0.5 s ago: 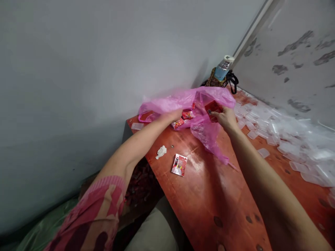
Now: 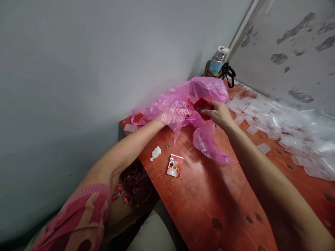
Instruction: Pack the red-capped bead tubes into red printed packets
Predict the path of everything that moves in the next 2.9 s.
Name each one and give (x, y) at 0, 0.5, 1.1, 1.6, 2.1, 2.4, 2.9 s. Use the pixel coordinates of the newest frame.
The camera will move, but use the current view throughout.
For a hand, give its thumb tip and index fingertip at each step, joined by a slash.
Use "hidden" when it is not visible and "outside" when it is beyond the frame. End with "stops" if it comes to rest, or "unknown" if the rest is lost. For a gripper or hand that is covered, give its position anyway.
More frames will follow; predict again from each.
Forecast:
stack of red packets: (203, 107) (216, 114) (211, 155) (215, 163) (231, 188) (229, 191) (228, 191)
right hand: (202, 112)/(204, 111) (210, 117)/(211, 114) (211, 158)/(213, 158) (224, 169)/(223, 158) (230, 194)/(228, 177) (225, 201)/(230, 179) (234, 201)/(229, 186)

